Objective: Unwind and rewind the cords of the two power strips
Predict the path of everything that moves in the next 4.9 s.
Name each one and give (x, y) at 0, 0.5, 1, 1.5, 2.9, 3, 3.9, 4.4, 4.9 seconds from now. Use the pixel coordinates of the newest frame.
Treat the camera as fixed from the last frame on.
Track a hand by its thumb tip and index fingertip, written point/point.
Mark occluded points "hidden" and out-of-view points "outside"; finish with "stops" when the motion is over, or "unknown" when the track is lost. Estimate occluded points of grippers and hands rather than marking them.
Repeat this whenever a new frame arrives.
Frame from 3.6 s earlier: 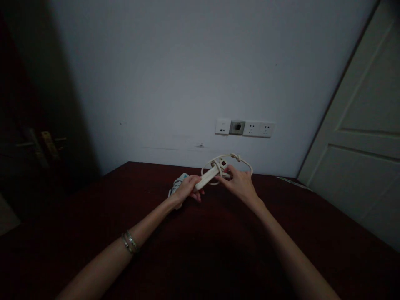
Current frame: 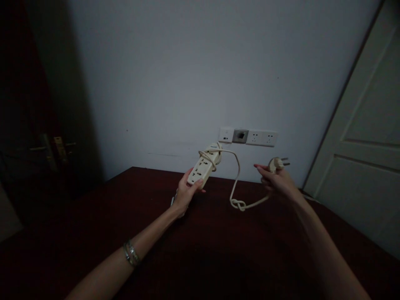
cream power strip with knotted cord: (205, 164) (217, 172) (210, 171) (210, 169) (166, 155) (164, 154) (203, 222) (192, 175) (194, 182)
left hand: (202, 180)/(195, 168) (212, 194)/(205, 174) (209, 189)/(199, 174) (212, 193)/(199, 175) (161, 152)/(173, 151) (158, 151)/(172, 151) (206, 222)/(200, 222) (193, 171)/(197, 177) (196, 177)/(197, 183)
right hand: (255, 168)/(253, 167) (244, 174)/(241, 174) (229, 195)/(227, 201) (214, 188)/(209, 181) (257, 174)/(250, 183) (258, 175)/(255, 186) unknown

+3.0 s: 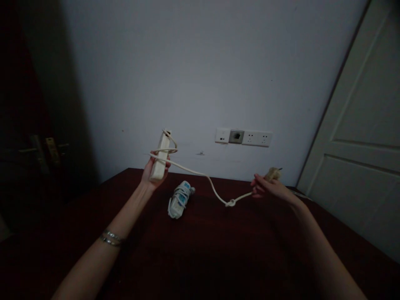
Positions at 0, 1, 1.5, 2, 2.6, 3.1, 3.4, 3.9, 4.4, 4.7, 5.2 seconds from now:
cream power strip with knotted cord: (162, 155) (200, 221) (190, 175) (192, 182) (206, 187) (207, 188) (208, 190) (213, 204) (213, 217) stops
left hand: (155, 152)/(169, 152) (204, 221)/(197, 222) (191, 171)/(195, 177) (193, 178)/(195, 183) (207, 188)/(206, 183) (208, 191)/(206, 184) (210, 193)/(208, 187) (214, 199)/(216, 199) (212, 205)/(217, 207) (213, 208)/(214, 207) (207, 208)/(207, 198)

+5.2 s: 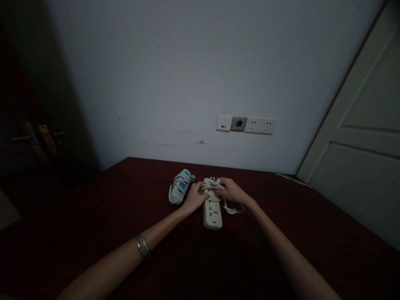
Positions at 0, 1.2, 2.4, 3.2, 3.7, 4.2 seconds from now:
cream power strip with knotted cord: (212, 204) (213, 207) (216, 205) (218, 206) (209, 208) (223, 231)
left hand: (207, 195)/(206, 185) (205, 188)/(204, 190) (206, 195)/(209, 194) (203, 186)/(200, 183) (207, 187)/(211, 191) (222, 209)/(227, 208)
right hand: (218, 192)/(213, 189) (215, 198)/(211, 186) (216, 184)/(215, 181) (213, 189)/(219, 189) (210, 179)/(214, 180) (236, 155)/(240, 159)

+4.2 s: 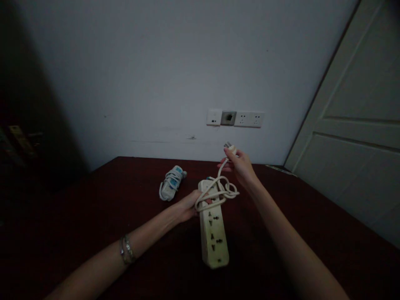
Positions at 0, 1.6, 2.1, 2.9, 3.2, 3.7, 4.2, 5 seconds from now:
cream power strip with knotted cord: (212, 223) (221, 209) (206, 197) (205, 209) (206, 211) (206, 212) (206, 215) (204, 209)
left hand: (211, 203)/(216, 201) (204, 188)/(214, 179) (201, 182)/(203, 182) (204, 189)/(202, 196) (202, 190)/(201, 192) (223, 210)/(213, 203) (214, 208)/(212, 207) (203, 188)/(200, 185)
right hand: (223, 149)/(227, 153) (265, 146)/(267, 150) (258, 129)/(258, 134) (230, 141)/(238, 145) (227, 143)/(236, 147) (226, 146)/(238, 151) (241, 154)/(248, 159) (263, 136)/(260, 144)

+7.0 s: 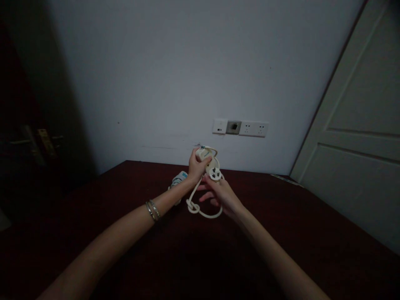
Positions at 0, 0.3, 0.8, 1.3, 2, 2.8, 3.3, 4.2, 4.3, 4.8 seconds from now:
cream power strip with knotted cord: (210, 165) (214, 169) (201, 170) (197, 173) (198, 181) (194, 179) (192, 186) (205, 207) stops
left hand: (213, 157)/(204, 150) (216, 162)/(210, 154) (206, 160)/(202, 153) (202, 161)/(199, 155) (201, 166)/(201, 161) unknown
right hand: (203, 176)/(201, 180) (197, 186)/(201, 183) (206, 185)/(209, 190) (207, 210)/(197, 208) (235, 182)/(234, 186) (218, 232)/(207, 235) (245, 184)/(242, 188) (232, 168)/(231, 173) (228, 168)/(230, 172) (218, 170)/(230, 177)

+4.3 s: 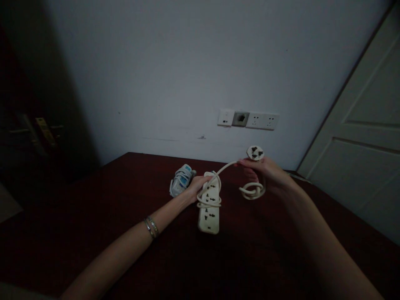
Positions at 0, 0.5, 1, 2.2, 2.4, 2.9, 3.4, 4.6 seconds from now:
left hand: (214, 179)/(214, 182) (213, 182)/(211, 183) (209, 171)/(213, 176) (218, 183)/(216, 185) (211, 180)/(211, 183) (203, 174)/(208, 172) (211, 174)/(210, 177) (207, 179)/(207, 172)
right hand: (237, 163)/(238, 167) (225, 164)/(238, 172) (226, 163)/(236, 169) (209, 182)/(198, 178) (208, 182)/(201, 177) (220, 184)/(220, 180) (219, 174)/(221, 175) (216, 170)/(220, 163)

